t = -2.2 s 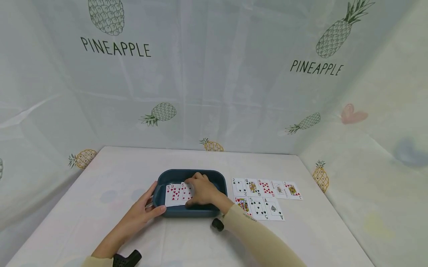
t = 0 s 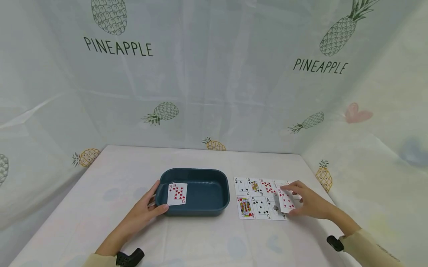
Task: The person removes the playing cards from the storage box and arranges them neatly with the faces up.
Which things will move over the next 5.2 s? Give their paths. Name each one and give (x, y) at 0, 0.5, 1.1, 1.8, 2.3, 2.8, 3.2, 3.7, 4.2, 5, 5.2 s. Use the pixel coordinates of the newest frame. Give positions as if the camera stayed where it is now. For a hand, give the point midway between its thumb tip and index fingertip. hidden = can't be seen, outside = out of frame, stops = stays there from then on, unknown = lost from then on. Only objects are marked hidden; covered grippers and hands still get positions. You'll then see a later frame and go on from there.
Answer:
eight of diamonds card: (286, 200) (290, 208) stops
ten of hearts card: (179, 194) (179, 194) (179, 194) (179, 194) (179, 194) (179, 194) (179, 194) (179, 193) (180, 193) (190, 192) (190, 192)
right hand: (288, 204) (293, 213) (293, 214) (289, 207) (254, 187) (212, 176) (186, 183) (175, 194) (178, 195) (187, 196) (188, 195)

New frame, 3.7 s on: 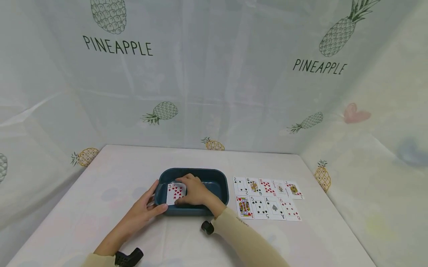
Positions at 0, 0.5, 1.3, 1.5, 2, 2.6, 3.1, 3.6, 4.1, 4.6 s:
ten of hearts card: (178, 193) (180, 193) (189, 192) (190, 192) (202, 183) (262, 185) (299, 202) (304, 208) stops
right hand: (174, 194) (177, 195) (187, 195) (188, 195) (200, 184) (262, 187) (301, 206) (308, 213) stops

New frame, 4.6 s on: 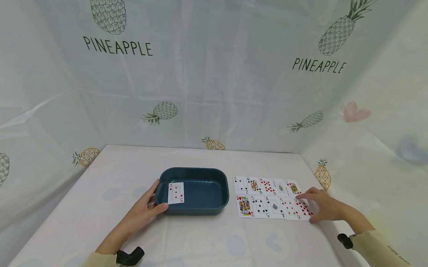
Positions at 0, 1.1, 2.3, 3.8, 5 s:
five of diamonds card: (176, 193) (176, 193) (176, 193) (178, 193) (228, 177)
right hand: (307, 214) (248, 179) (191, 182) (176, 196) (227, 179)

